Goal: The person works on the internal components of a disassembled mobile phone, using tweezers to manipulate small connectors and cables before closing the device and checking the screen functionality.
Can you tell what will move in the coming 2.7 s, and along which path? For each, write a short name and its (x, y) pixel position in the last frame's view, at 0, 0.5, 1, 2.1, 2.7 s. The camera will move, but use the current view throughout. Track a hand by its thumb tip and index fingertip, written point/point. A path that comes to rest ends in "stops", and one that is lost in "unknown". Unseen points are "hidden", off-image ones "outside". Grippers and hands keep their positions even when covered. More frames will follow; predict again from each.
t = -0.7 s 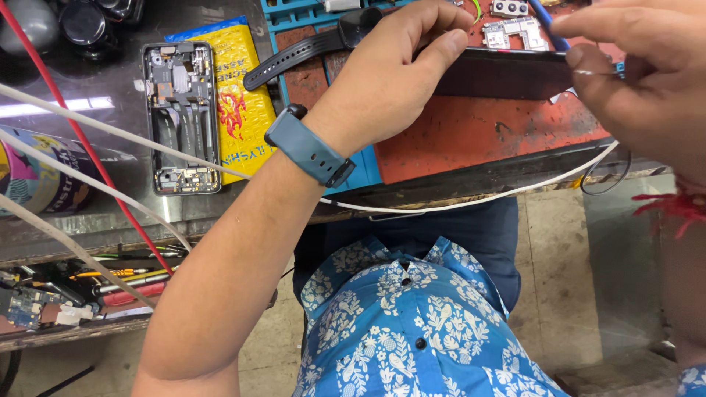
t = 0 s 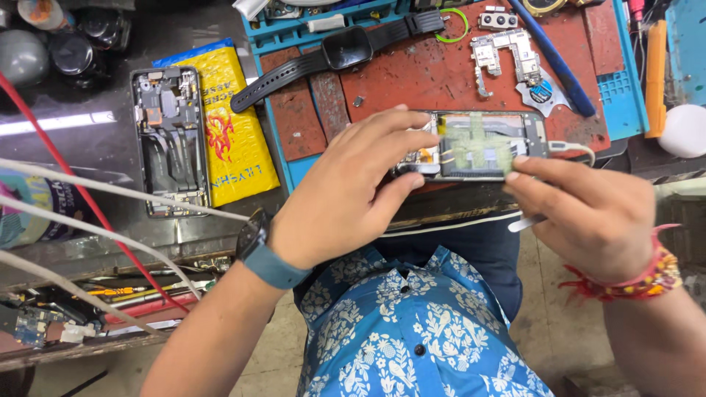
opened phone with taped battery: (469, 146) (470, 151) (459, 146) hidden (455, 160)
metal tweezers: (525, 223) (525, 228) (492, 174) (431, 129) (435, 123)
left hand: (417, 182)/(432, 140) (420, 199)/(425, 150) (426, 204)/(431, 155) unknown
right hand: (519, 191)/(515, 176) (503, 197)/(507, 180) (483, 174)/(478, 150) (436, 138)/(436, 118) (444, 141)/(445, 116)

